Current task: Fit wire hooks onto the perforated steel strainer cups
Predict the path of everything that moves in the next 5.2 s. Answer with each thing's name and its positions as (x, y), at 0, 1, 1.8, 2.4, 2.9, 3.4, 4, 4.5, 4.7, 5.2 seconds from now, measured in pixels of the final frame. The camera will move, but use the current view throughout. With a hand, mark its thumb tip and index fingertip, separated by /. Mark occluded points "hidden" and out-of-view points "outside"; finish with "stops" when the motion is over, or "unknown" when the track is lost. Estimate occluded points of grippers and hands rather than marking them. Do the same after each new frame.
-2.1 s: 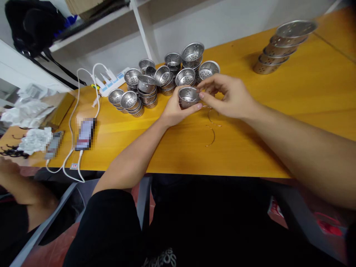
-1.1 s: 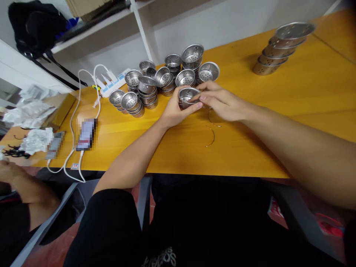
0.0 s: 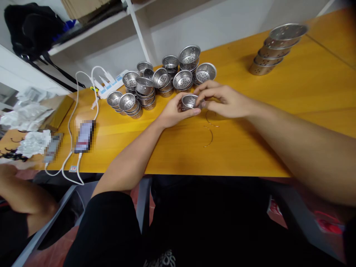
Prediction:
perforated steel strainer cup: (190, 103) (172, 44) (170, 59) stops
perforated steel strainer cup: (280, 45) (280, 45) (280, 45) (280, 45) (275, 46) (273, 52) (241, 49) (192, 99) (193, 97) (186, 96)
perforated steel strainer cup: (288, 33) (288, 33) (288, 33) (288, 33) (282, 35) (281, 41) (267, 34) (200, 92) (203, 94) (227, 82)
left hand: (199, 113)/(194, 98) (199, 106)/(194, 102) (198, 106)/(194, 102) (198, 107)/(194, 103) (198, 107)/(194, 103) (196, 108)/(193, 103) (198, 110)/(194, 99) (201, 112)/(194, 91) (200, 111)/(195, 91) (193, 107)/(187, 83)
right hand: (195, 110)/(196, 108) (180, 52)/(176, 48) (188, 54)/(182, 43) unknown

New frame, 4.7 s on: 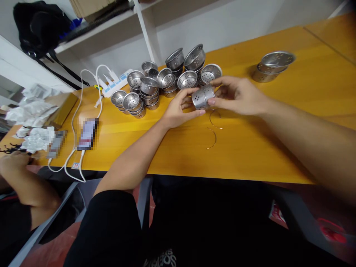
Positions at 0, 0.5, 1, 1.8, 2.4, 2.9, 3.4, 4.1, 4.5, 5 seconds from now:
perforated steel strainer cup: (199, 99) (191, 97) (192, 98) (193, 97) (188, 99) (198, 109) (202, 110) (194, 99) stops
perforated steel strainer cup: (209, 95) (234, 83) (240, 87) (248, 83) stops
thin curved wire hook: (210, 117) (210, 117) (210, 117) (205, 116) (205, 113) (212, 92) (206, 97) (222, 83) (222, 83) (226, 94)
left hand: (204, 112)/(199, 91) (197, 108)/(191, 84) (202, 109)/(192, 88) (196, 111)/(190, 89) (200, 112)/(190, 90) (203, 124)/(202, 99) (206, 127)/(205, 104) (204, 108)/(196, 87) stops
right hand: (204, 104)/(199, 87) (225, 99)/(221, 76) (226, 95)/(223, 86) (212, 112)/(213, 114) (209, 112)/(209, 109) (209, 99)/(211, 90) (200, 99)/(199, 99) (212, 80)/(222, 85) (210, 85)/(217, 89) (214, 83)/(213, 76)

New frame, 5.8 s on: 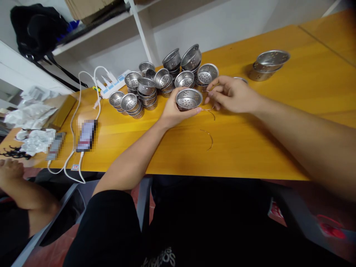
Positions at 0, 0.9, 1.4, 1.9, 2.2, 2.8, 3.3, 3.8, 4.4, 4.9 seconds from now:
perforated steel strainer cup: (189, 100) (190, 99) (194, 103) (196, 104) (194, 105) (193, 104) (193, 104) (193, 103) stops
thin curved wire hook: (209, 93) (211, 92) (204, 94) (203, 95) (203, 97) (202, 101) (202, 101) (201, 102) (201, 103) (198, 104)
left hand: (200, 111)/(189, 89) (201, 109)/(191, 89) (210, 111)/(198, 91) (208, 115)/(198, 95) (205, 113)/(197, 97) (204, 115)/(197, 96) (204, 115)/(197, 96) (203, 116)/(198, 95) (202, 115)/(198, 92) (201, 115)/(198, 91)
right hand: (201, 95)/(207, 93) (198, 91)/(212, 90) (190, 95)/(203, 95) (190, 99)/(201, 95) (193, 97)/(199, 99) (194, 106)/(204, 103) (194, 107)/(204, 102) (195, 110)/(204, 103) (195, 113)/(204, 102) (190, 113)/(203, 105)

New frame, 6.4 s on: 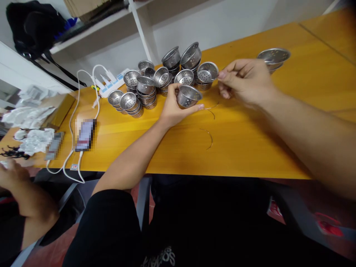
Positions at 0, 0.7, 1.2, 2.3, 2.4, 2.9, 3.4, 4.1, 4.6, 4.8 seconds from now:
perforated steel strainer cup: (189, 96) (190, 97) (192, 98) (190, 100) (189, 100) (189, 100) (193, 103) stops
thin curved wire hook: (219, 77) (213, 85) (212, 87) (211, 89) (211, 89) (211, 90) (210, 104) (203, 92) stops
left hand: (202, 106)/(187, 81) (200, 104)/(190, 79) (195, 109)/(187, 83) (200, 111)/(191, 86) (201, 110)/(190, 87) (204, 109)/(193, 84) (202, 114)/(196, 90) (201, 112)/(195, 90) (207, 114)/(197, 89) (207, 112)/(196, 91)
right hand: (214, 79)/(221, 79) (207, 87)/(215, 84) (210, 87)/(216, 86) (210, 90)/(215, 87) (209, 91)/(216, 88) (202, 91)/(216, 86) (207, 107)/(211, 100) (193, 95)/(201, 99) (191, 96)/(197, 95) (190, 94)/(195, 94)

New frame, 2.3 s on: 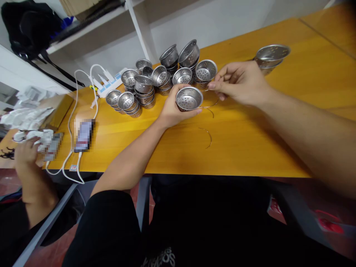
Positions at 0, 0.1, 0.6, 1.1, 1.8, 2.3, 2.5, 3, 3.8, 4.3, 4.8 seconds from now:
thin curved wire hook: (209, 88) (209, 88) (209, 89) (208, 103) (202, 91) (200, 90) (200, 91) (203, 98) (200, 102) (199, 92) (196, 94)
left hand: (199, 111)/(189, 85) (200, 110)/(188, 86) (202, 108)/(191, 83) (201, 113)/(194, 89) (200, 111)/(193, 88) (206, 113)/(196, 88) (206, 111)/(195, 90) (203, 110)/(196, 93) (201, 111)/(194, 92) (203, 104)/(192, 85) (202, 104)/(191, 84)
right hand: (208, 89)/(214, 86) (207, 90)/(214, 86) (201, 90)/(214, 85) (204, 106)/(210, 99) (192, 94)/(200, 98) (190, 95)/(195, 94) (188, 93)/(194, 93) (202, 103)/(203, 100) (198, 107)/(203, 101) (197, 99)/(197, 92) (197, 102)/(194, 101)

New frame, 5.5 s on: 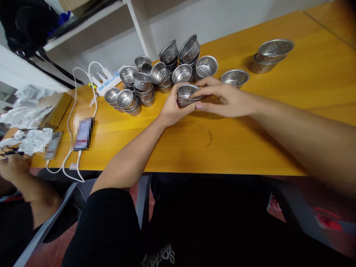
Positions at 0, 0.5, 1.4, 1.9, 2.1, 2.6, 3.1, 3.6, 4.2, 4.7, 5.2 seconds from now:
perforated steel strainer cup: (188, 95) (187, 96) (177, 94) (173, 95) (160, 96) stops
perforated steel strainer cup: (235, 79) (235, 79) (235, 79) (235, 79) (235, 79) (231, 81) (206, 78) (187, 90) (194, 95) (190, 95) (186, 93)
thin curved wire hook: (211, 109) (211, 109) (211, 109) (211, 109) (211, 109) (211, 109) (211, 109) (211, 109) (221, 110) (216, 110) (225, 109)
thin curved wire hook: hidden hidden hidden (213, 103) (213, 103) (213, 103) (213, 103) (213, 103) (219, 105) (215, 105) (215, 83)
left hand: (203, 101)/(193, 83) (202, 100)/(193, 85) (180, 101)/(176, 85) (195, 113)/(201, 103) (190, 109)/(191, 98) (193, 110)/(194, 98) (200, 109)/(199, 82) (193, 99)/(186, 73) (196, 106)/(192, 80) (195, 106)/(190, 81) (198, 104)/(188, 74)
right hand: (193, 112)/(186, 103) (195, 110)/(189, 103) (198, 95)/(190, 98) (250, 49)/(239, 47) (248, 54)/(236, 53) (219, 90)/(223, 67) (207, 91)/(206, 93) (206, 98)/(204, 95) (224, 113)/(227, 110) (218, 113)/(225, 110) (218, 87)/(211, 85)

